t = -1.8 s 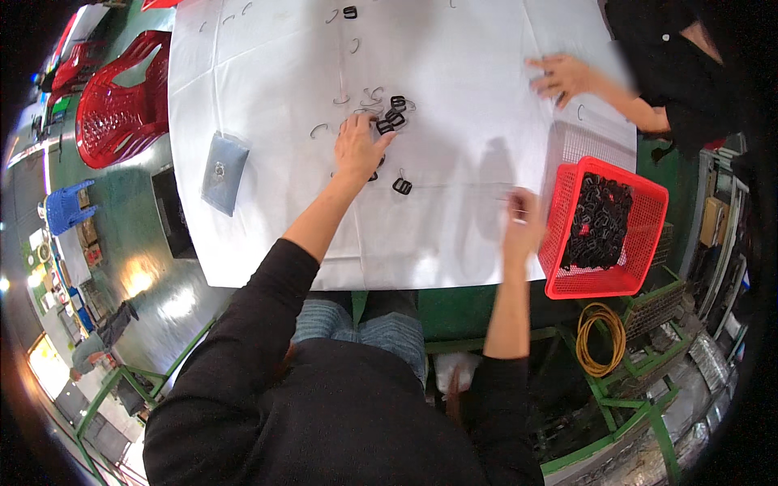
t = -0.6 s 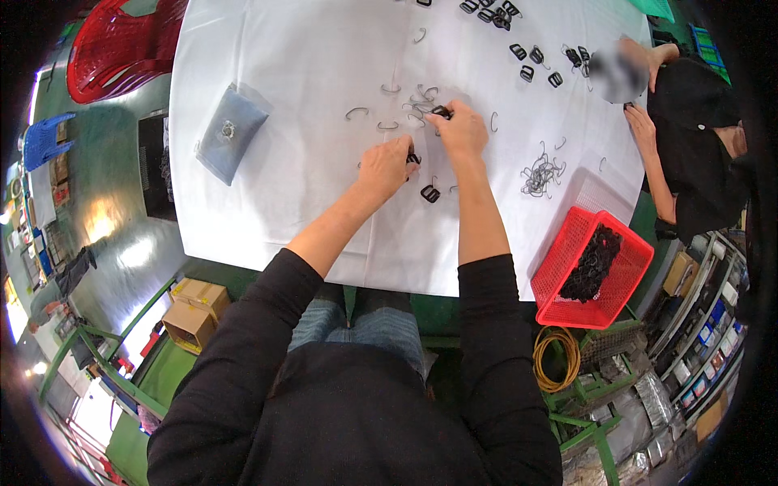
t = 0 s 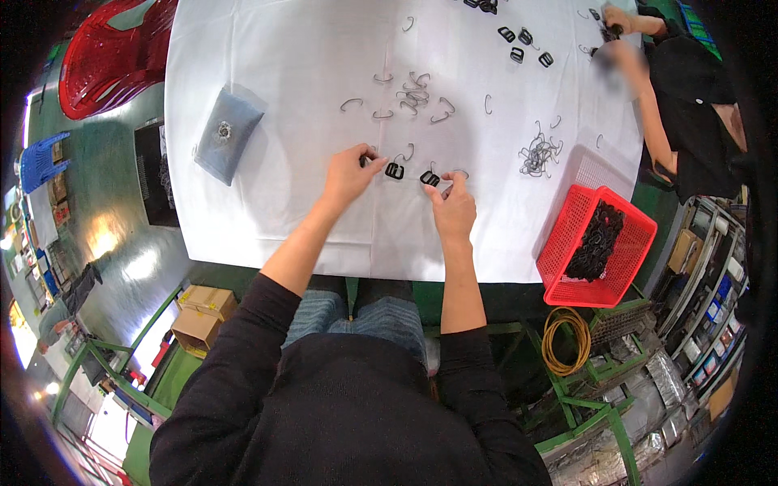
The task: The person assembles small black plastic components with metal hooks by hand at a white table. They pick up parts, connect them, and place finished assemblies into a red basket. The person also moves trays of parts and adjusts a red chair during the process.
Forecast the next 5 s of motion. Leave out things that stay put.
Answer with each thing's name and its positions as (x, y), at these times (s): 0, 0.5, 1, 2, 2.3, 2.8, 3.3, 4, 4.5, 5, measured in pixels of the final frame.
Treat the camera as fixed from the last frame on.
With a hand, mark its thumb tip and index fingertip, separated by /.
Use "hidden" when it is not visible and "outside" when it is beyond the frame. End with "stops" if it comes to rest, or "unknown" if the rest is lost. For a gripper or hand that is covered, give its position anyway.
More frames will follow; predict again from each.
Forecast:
blue-grey pouch: (227, 134) (227, 134) (227, 134) (227, 134) (227, 134) (227, 134) (227, 134) (227, 134) (236, 136) (241, 220)
large pile of metal hooks: hidden hidden outside outside outside outside outside (334, 151) stops
handful of black plastic buckles: (366, 159) (384, 165) (384, 154) hidden hidden hidden hidden hidden hidden hidden
handful of black plastic buckles: (430, 179) (440, 178) (528, 212) hidden hidden hidden hidden hidden hidden hidden
left hand: (387, 166)/(378, 161) (378, 167)/(372, 172) (386, 146)/(374, 155) (543, 178)/(545, 157) (285, 119)/(286, 106) (200, 60)/(191, 50) outside (282, 106)/(292, 86) (233, 142)/(212, 126) (238, 215)/(227, 209)
right hand: (428, 188)/(444, 181) (434, 178)/(440, 177) (536, 220)/(531, 220) (580, 194)/(598, 185) (543, 139)/(570, 140) (431, 62)/(439, 46) outside (368, 38)/(369, 9) (393, 130)/(382, 102) (424, 115)/(431, 106)

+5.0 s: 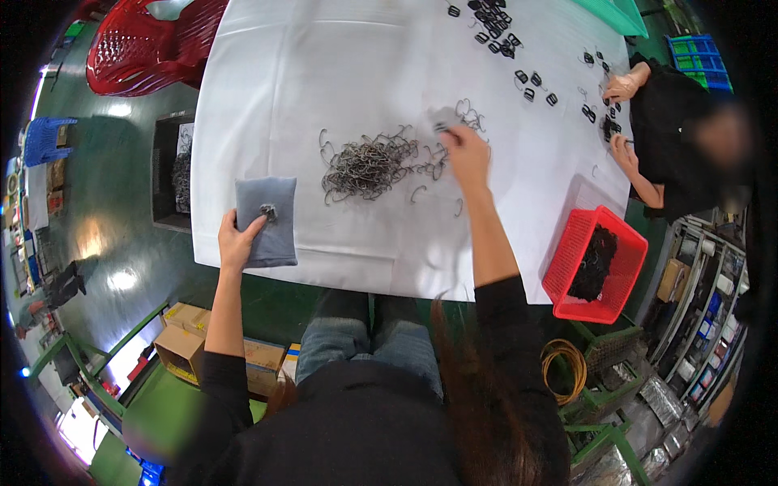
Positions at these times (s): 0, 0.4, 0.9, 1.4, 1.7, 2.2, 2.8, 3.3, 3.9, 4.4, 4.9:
blue-grey pouch: (267, 221) (278, 258) (273, 308) (251, 320) (220, 308) (182, 307) (182, 307) (179, 310) (225, 192) (219, 189) (219, 189)
large pile of metal hooks: (367, 166) (367, 166) (353, 170) (312, 181) (315, 178) (198, 171) (190, 174) (190, 174) (190, 174) hidden hidden
pile of black plastic buckles: (492, 21) (492, 21) (492, 21) (492, 21) (492, 21) (492, 21) (492, 21) (492, 21) (492, 21) (486, 20) (427, 66)
left hand: (262, 218)/(250, 212) (271, 256)/(264, 246) (268, 310)/(259, 295) (248, 321)/(241, 307) (216, 310)/(212, 297) (177, 310)/(177, 301) (177, 308)/(177, 300) (172, 311)/(172, 303) (212, 190)/(199, 176) (321, 116)/(312, 90) (322, 114)/(312, 90)
right hand: (452, 141)/(457, 134) (563, 216)/(584, 207) (354, 145)/(364, 116) (463, 177)/(483, 163) (296, 189)/(314, 156) (175, 185)/(176, 163) (256, 132)/(269, 112) (207, 198)/(217, 209) (344, 113)/(346, 109) (470, 1)/outside (446, 74)/(452, 58)

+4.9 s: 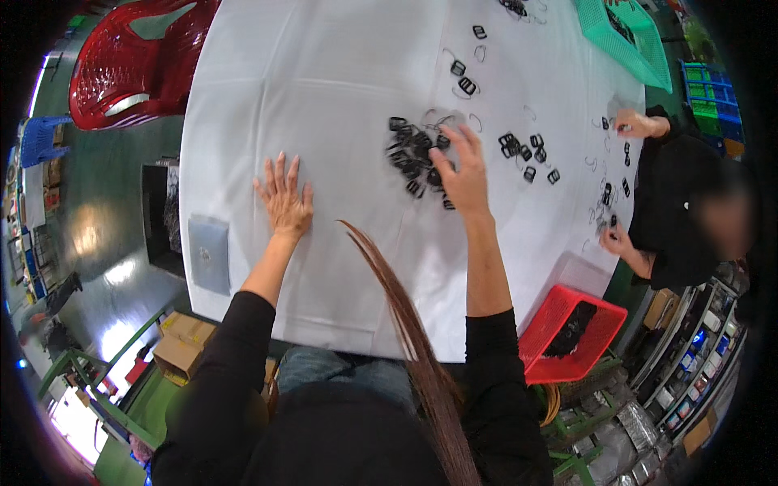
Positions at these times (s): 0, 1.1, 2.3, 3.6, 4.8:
pile of black plastic buckles: (418, 158) (360, 236) stops
handful of black plastic buckles: hidden (381, 171) (395, 201) (414, 252) (345, 190)
handful of black plastic buckles: hidden (461, 226) (403, 235) (432, 241) (373, 190)
left hand: (307, 185)/(296, 158) (386, 175)/(375, 164) (401, 202)/(389, 194) (418, 254)/(406, 241) (338, 191)/(335, 185)
right hand: (440, 154)/(450, 132) (459, 229)/(457, 222) (404, 233)/(414, 231) (431, 242)/(440, 241) (373, 197)/(377, 179)

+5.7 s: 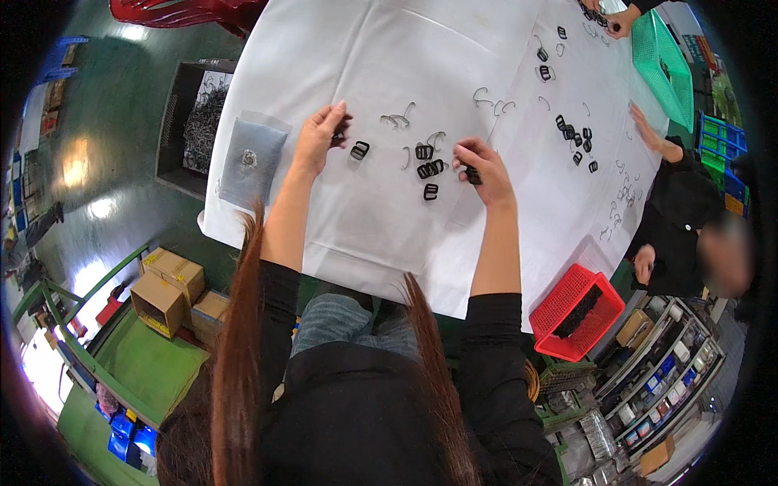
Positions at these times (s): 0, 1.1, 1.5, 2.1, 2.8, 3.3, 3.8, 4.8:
handful of black plastic buckles: (339, 129) (403, 160) (332, 166) (373, 176) hidden hidden hidden hidden
handful of black plastic buckles: (472, 174) (431, 189) (465, 189) (453, 163) hidden hidden hidden hidden
left hand: (349, 112)/(348, 121) (405, 159)/(396, 163) (344, 142)/(346, 155) (375, 165)/(379, 163) (592, 277)/(591, 255) (367, 71)/(352, 51) (364, 71)/(355, 49) (357, 67)/(347, 47)
right hand: (453, 150)/(453, 147) (433, 187)/(442, 181) (455, 168)/(455, 167) (459, 169)/(460, 171) (598, 313)/(609, 311) (541, 82)/(546, 76) (571, 31)/(572, 34) (585, 165)/(586, 170)

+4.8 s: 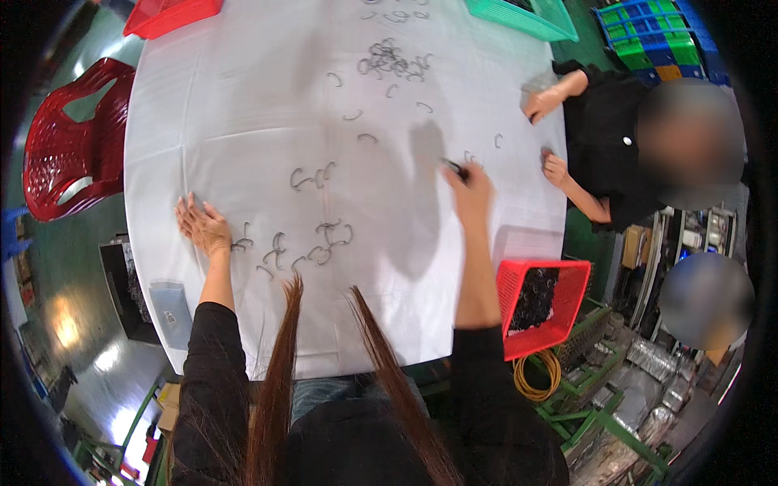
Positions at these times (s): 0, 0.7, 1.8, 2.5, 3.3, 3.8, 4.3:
blue-grey pouch: (170, 315) (170, 315) (170, 315) (172, 302) (142, 384) (162, 401) (144, 369)
small pile of metal hooks: (301, 241) (301, 241) (275, 259) (278, 264) (217, 296) hidden hidden
left hand: (206, 204)/(190, 193) (202, 209)/(186, 197) (231, 214)/(222, 194) (204, 314)/(168, 298) (156, 382)/(133, 378) (179, 402)/(156, 397) (170, 371)/(142, 361)
right hand: (444, 172)/(454, 172) (462, 114)/(491, 114) (310, 199)/(310, 167) (305, 247)/(311, 223) (223, 302)/(229, 282) (124, 303)/(120, 283) (287, 331)/(291, 310)

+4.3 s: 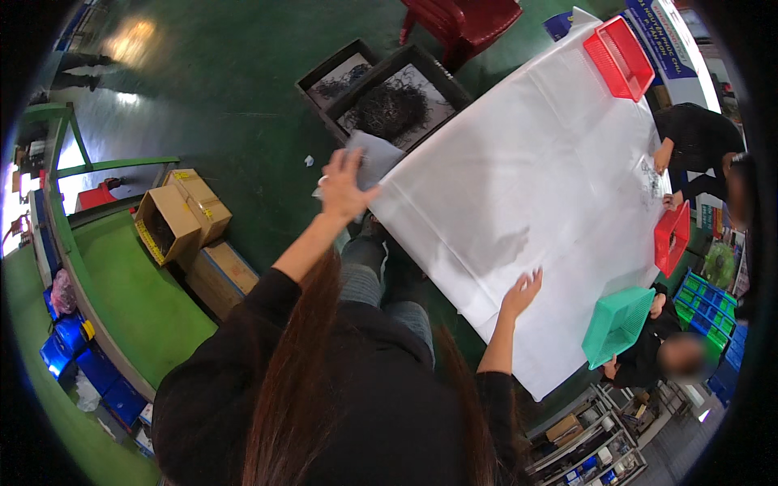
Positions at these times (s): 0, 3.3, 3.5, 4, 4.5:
blue-grey pouch: (370, 160) (451, 231) (451, 231) hidden hidden
left hand: (374, 190)/(358, 149) (472, 332)/(478, 337) (482, 307)/(496, 309) (494, 293)/(507, 287) (495, 276)/(508, 270)
right hand: (523, 273)/(538, 266) outside/(496, 483) (454, 409)/(453, 405) (429, 310)/(434, 309) (442, 306)/(443, 306)

